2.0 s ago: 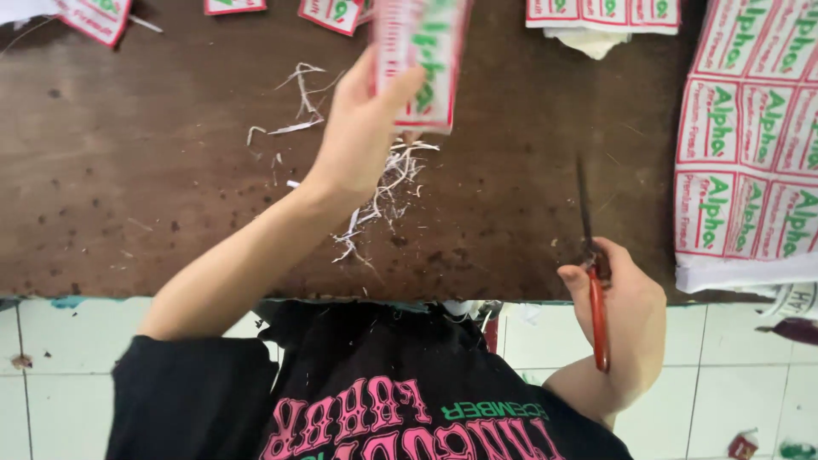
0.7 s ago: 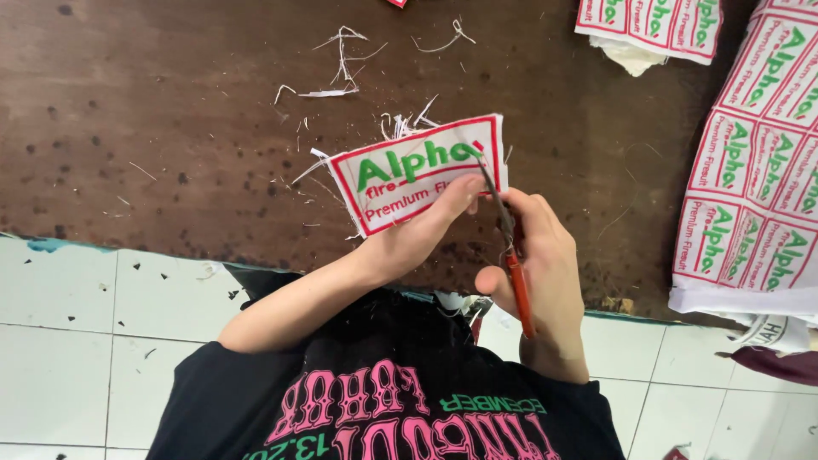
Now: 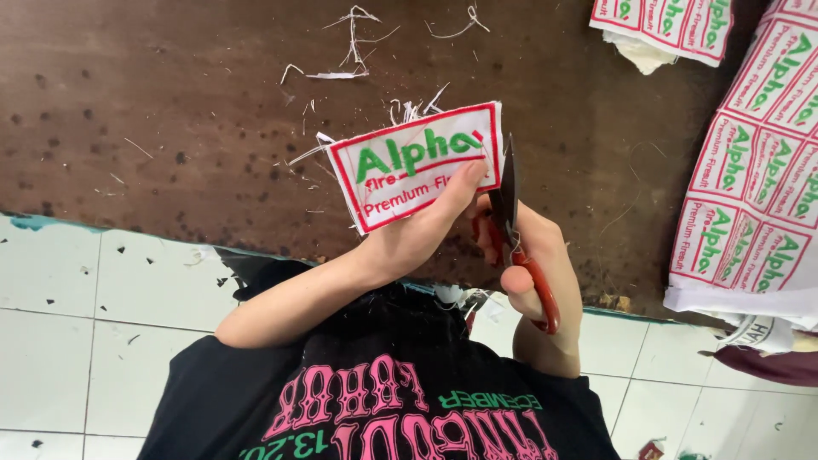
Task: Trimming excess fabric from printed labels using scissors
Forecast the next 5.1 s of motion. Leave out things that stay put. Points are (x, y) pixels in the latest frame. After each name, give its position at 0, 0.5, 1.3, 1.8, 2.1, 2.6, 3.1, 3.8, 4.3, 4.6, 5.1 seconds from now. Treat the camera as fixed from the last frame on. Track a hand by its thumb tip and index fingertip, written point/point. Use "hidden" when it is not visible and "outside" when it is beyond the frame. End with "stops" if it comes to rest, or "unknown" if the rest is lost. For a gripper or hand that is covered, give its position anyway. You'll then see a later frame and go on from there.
red-handled scissors: (513, 240) (503, 240) (495, 248) (487, 252) (481, 245) (482, 245) (474, 244) (469, 241) (474, 239) (475, 235) (464, 234)
single Alpha fabric label: (417, 166) (410, 168) (408, 171) (403, 174) (396, 173) (403, 177) (402, 178) (407, 196) (409, 186) (404, 186) (405, 192)
left hand: (494, 169)/(486, 182) (487, 173)/(479, 168) (480, 181)/(474, 190) (474, 174)/(462, 207) (471, 171)/(448, 206) (475, 180)/(452, 212) (476, 180)/(457, 206) (483, 186)/(470, 202) (488, 185)/(479, 194) (488, 187)/(483, 192) (488, 189)/(489, 188)
right hand: (518, 296)/(468, 222) (508, 294)/(462, 230) (513, 315)/(466, 258) (503, 303)/(420, 210) (491, 293)/(440, 236) (508, 301)/(458, 259) (490, 303)/(447, 265) (485, 294)/(422, 231) (488, 296)/(438, 249) (502, 301)/(429, 234) (486, 294)/(412, 203)

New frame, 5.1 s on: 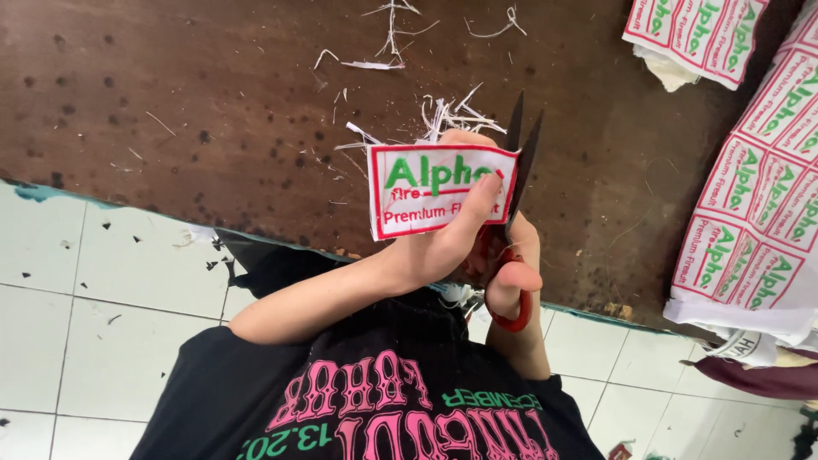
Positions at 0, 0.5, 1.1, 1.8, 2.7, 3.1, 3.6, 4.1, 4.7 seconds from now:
red-handled scissors: (505, 238) (531, 215) (523, 233) (520, 239) (502, 257) (500, 254) (495, 246) stops
single Alpha fabric label: (441, 190) (426, 160) (428, 230) (420, 214) (373, 178) (379, 183) (388, 187) stops
left hand: (527, 194)/(528, 193) (490, 183)/(497, 174) (429, 243)/(456, 255) (428, 208)/(458, 239) (439, 186)/(434, 183) (445, 179)/(436, 183) (455, 174)/(444, 183) (461, 174)/(447, 187) (470, 177)/(452, 195)
right hand: (531, 299)/(447, 203) (547, 275)/(485, 204) (507, 280)/(497, 214) (508, 270)/(488, 224) (520, 307)/(455, 241) (506, 307)/(451, 228) (509, 292)/(452, 238) (505, 294)/(442, 239) (504, 294)/(454, 245)

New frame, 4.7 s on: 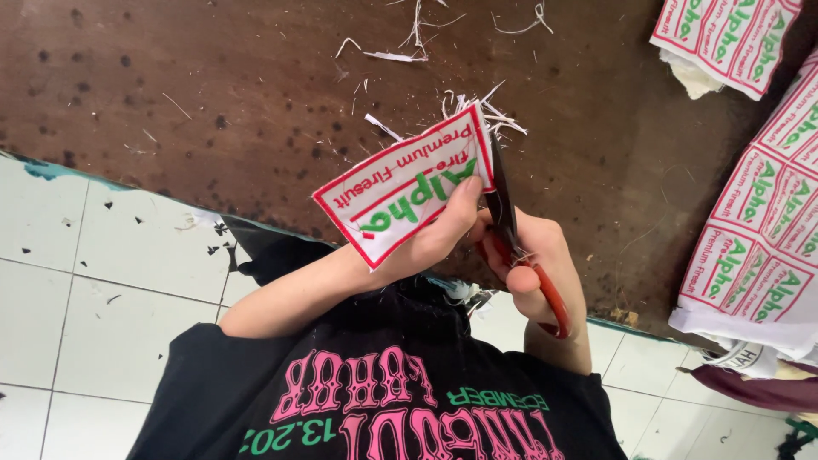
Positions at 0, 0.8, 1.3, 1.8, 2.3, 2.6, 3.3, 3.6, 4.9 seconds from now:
red-handled scissors: (513, 248) (510, 253) (508, 255) (502, 255) (501, 250) (503, 248) (496, 246) (498, 244) (521, 237)
single Alpha fabric label: (408, 185) (408, 190) (410, 195) (419, 205) (425, 218) (425, 227) (421, 222) (419, 207) (444, 223)
left hand: (493, 177)/(473, 194) (503, 187)/(476, 211) (506, 194)/(475, 220) (505, 205)/(469, 231) (500, 214)/(486, 246) (500, 221)/(504, 266) (488, 223)/(486, 255) (489, 220)/(492, 250) (483, 256)/(485, 238)
right hand: (525, 298)/(469, 244) (520, 319)/(481, 261) (526, 311)/(479, 258) (522, 311)/(472, 261) (511, 296)/(452, 237) (508, 292)/(457, 231) (506, 294)/(444, 213) (518, 320)/(461, 250) (479, 232)/(475, 213)

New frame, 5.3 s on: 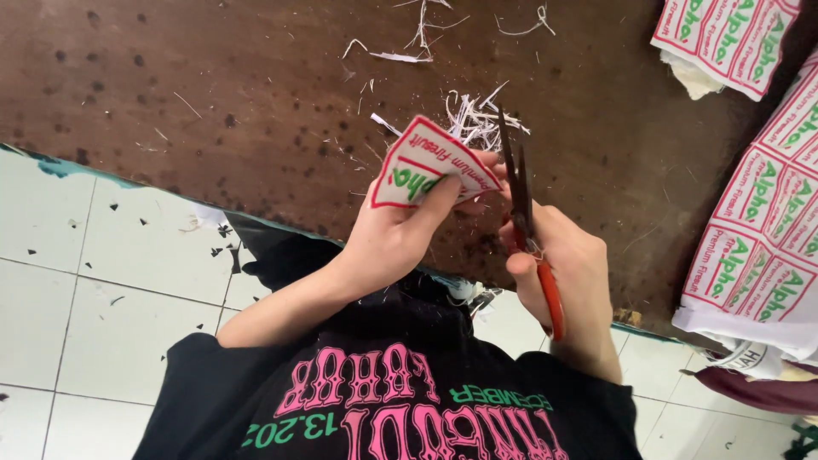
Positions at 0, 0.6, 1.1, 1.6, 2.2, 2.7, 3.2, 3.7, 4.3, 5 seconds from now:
red-handled scissors: (528, 240) (532, 226) (531, 228) (526, 225) (518, 222) (513, 216) (514, 223) (509, 216) (510, 222) (506, 229)
left hand: (458, 179)/(493, 157) (470, 185)/(480, 187) (477, 193)/(488, 190) (473, 189)/(482, 183) (466, 188)/(475, 181) (466, 187)/(472, 186) (469, 195)/(481, 175) (470, 204)/(476, 182) (469, 203)/(476, 189) (456, 193)/(474, 174)
right hand: (519, 267)/(501, 195) (493, 244)/(542, 178) (482, 270)/(533, 200) (477, 275)/(527, 198) (473, 278)/(517, 193) (473, 285)/(509, 183) (480, 295)/(505, 197) (473, 289)/(503, 192) (473, 297)/(497, 193) (475, 292)/(492, 192)

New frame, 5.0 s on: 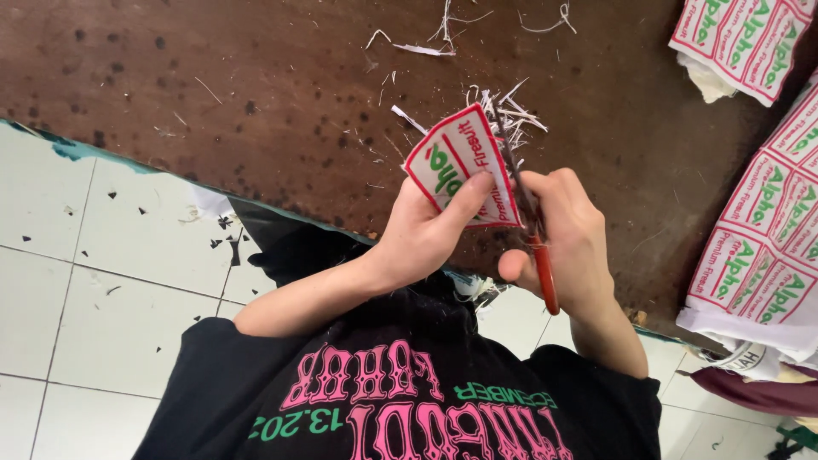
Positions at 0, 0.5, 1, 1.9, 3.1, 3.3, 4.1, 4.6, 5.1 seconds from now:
red-handled scissors: (530, 224) (531, 225) (550, 228) (577, 227) (594, 227) (569, 217) (556, 220) (588, 196) (562, 177)
single Alpha fabric label: (463, 171) (476, 180) (485, 178) (485, 228) (497, 209) (506, 209) (472, 217) (475, 190) (511, 190)
left hand: (482, 186)/(501, 167) (491, 193)/(510, 178) (504, 194)/(517, 182) (491, 187)/(508, 186) (486, 161)/(484, 152) (497, 162)/(496, 157) (500, 173)/(503, 171) (484, 134)/(485, 129) (497, 184)/(494, 164)
right hand: (500, 285)/(515, 187) (498, 274)/(512, 186) (507, 220)/(510, 219) (523, 271)/(565, 193) (598, 272)/(540, 220) (535, 229)/(518, 200) (512, 272)/(541, 195) (581, 241)/(537, 184) (524, 192)/(516, 169)

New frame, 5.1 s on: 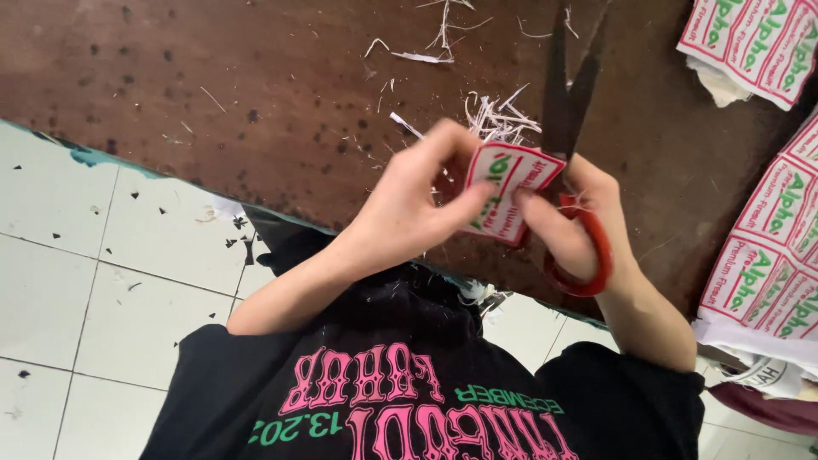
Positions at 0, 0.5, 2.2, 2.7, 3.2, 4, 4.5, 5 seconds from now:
red-handled scissors: (559, 179) (574, 197) (651, 323) (639, 263) (661, 271) (590, 251) (577, 221) (574, 217)
single Alpha fabric label: (506, 192) (465, 123) hidden outside outside hidden hidden hidden
sheet of six Alpha labels: (750, 43) (750, 43) (750, 43) outside outside outside outside outside
left hand: (488, 186)/(485, 166) (474, 137)/(476, 128) unknown
right hand: (520, 194)/(512, 171) (548, 207)/(530, 200) (662, 348)/(598, 300) (647, 270)/(603, 256) (698, 295)/(619, 250) (629, 310)/(539, 239) (616, 293)/(541, 246) (619, 281)/(535, 251)

